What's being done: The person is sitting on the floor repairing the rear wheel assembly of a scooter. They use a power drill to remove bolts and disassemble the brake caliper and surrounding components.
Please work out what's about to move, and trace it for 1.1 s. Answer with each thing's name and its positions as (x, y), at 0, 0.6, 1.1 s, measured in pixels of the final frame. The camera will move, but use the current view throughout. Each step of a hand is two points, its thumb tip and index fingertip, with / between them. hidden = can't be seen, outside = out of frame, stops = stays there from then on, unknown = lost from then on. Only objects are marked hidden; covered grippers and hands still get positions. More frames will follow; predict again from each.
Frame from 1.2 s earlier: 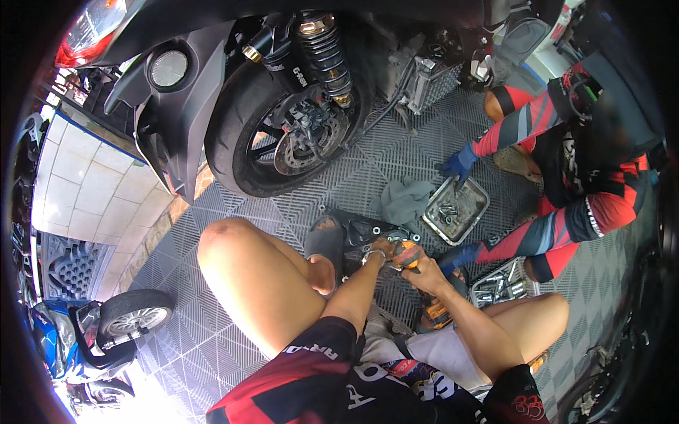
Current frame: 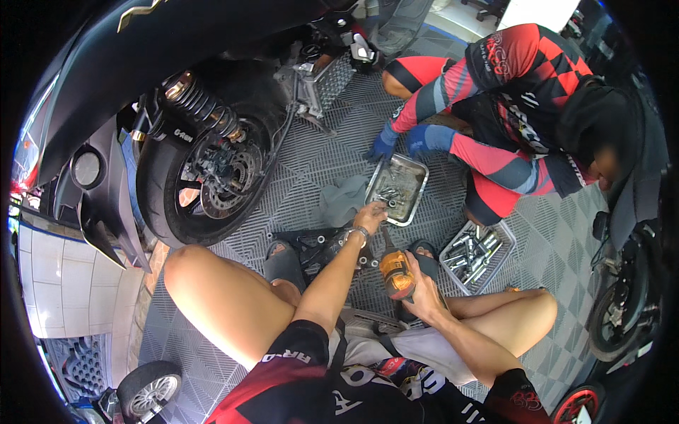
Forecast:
orange and black cordless drill: (398, 277) (395, 256) (393, 257)
left hand: (384, 214)/(382, 205) (297, 249)/(284, 242) (302, 284)/(293, 266)
right hand: (399, 296)/(410, 251) (388, 264)/(400, 236) (383, 264)/(393, 240)

